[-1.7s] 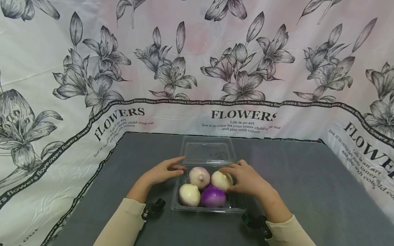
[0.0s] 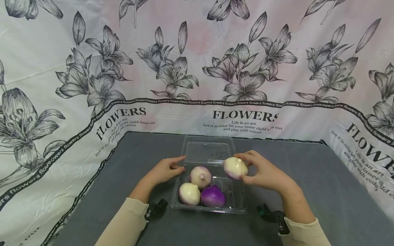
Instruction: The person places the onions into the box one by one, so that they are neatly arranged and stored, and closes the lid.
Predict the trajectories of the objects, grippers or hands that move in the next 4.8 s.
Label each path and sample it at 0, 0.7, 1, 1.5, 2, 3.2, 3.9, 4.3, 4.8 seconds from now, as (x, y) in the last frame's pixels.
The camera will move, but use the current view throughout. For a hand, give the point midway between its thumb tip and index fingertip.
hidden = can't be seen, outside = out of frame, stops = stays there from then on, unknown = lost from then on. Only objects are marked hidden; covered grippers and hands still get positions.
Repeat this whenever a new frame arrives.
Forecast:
cream onion with purple base: (235, 168) (249, 165) (255, 164) (261, 163) (262, 166) (256, 171) stops
right hand: (240, 167) (254, 163) (258, 161) (263, 160) (264, 163) (261, 168) (261, 162) (257, 160) (245, 164)

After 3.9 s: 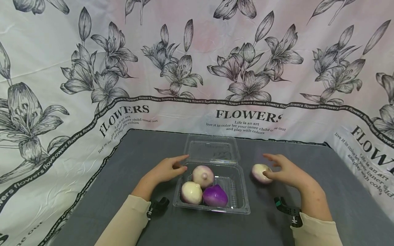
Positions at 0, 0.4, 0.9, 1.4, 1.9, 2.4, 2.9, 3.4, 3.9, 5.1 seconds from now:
bright purple onion: (215, 197) (215, 197) (215, 197) (215, 197) (215, 197) (214, 196) (217, 192) (220, 188) (225, 182) (250, 168)
right hand: (264, 163) (260, 161) (249, 165) (230, 174) (219, 187) (216, 193) (219, 189) (223, 186) (229, 181) (254, 167)

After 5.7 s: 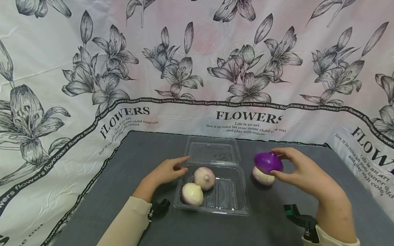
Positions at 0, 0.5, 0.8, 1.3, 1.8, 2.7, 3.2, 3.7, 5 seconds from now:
bright purple onion: (268, 163) (278, 160) (283, 162) (290, 164) (290, 168) (285, 174) stops
right hand: (273, 161) (281, 159) (285, 159) (293, 162) (294, 166) (290, 170) (290, 169) (286, 162) (251, 161)

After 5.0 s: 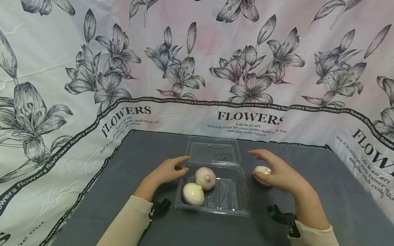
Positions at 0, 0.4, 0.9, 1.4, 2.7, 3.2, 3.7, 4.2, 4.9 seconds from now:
pale pink onion: (205, 178) (205, 178) (205, 178) (205, 178) (212, 183) (214, 186) (215, 187) (218, 184) (222, 176)
right hand: (252, 161) (245, 165) (234, 172) (222, 180) (217, 187) (218, 187) (217, 185) (220, 180) (227, 171)

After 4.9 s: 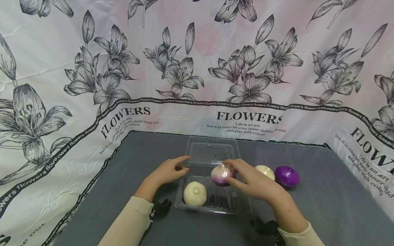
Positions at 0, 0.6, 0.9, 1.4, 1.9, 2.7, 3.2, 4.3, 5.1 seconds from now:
pale pink onion: (222, 176) (236, 167) (244, 165) (256, 164) (267, 167) (271, 179) (275, 182) (268, 196) (269, 201)
right hand: (226, 171) (241, 164) (248, 161) (261, 159) (270, 163) (276, 177) (280, 180) (272, 194) (270, 182)

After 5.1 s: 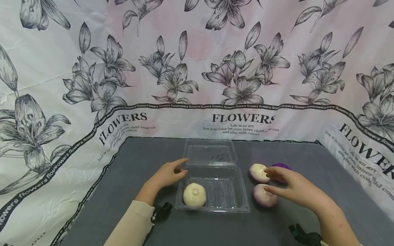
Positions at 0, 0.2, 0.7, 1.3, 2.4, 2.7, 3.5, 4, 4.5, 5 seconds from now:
cream white onion: (195, 195) (195, 195) (195, 195) (195, 195) (195, 195) (193, 196) (204, 189) (212, 185) (223, 183) (235, 177)
right hand: (265, 179) (261, 176) (243, 176) (220, 183) (198, 191) (196, 194) (205, 185) (214, 179) (225, 177) (238, 174)

